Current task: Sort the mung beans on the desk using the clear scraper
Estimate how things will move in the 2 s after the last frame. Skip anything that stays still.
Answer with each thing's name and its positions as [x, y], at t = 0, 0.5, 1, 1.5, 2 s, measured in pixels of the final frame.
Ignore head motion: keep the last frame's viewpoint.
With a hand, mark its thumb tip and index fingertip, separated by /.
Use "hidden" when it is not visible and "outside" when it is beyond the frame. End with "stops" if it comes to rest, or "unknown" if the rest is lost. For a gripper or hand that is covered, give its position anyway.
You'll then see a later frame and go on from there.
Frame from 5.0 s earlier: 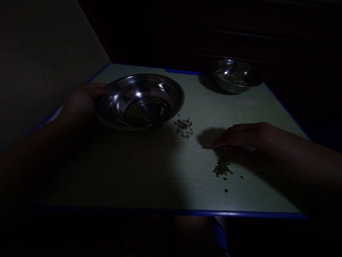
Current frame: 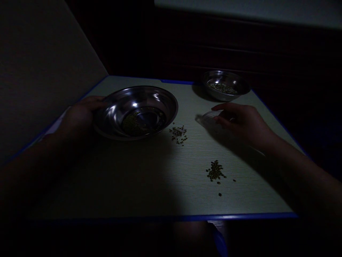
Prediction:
clear plastic scraper: [209, 116] [228, 107] [237, 102] [226, 108] [238, 101]
right hand: [218, 119]/[212, 111] [228, 111]/[226, 105] [242, 106]/[239, 99] [228, 112]/[225, 106] [242, 105]/[241, 99]

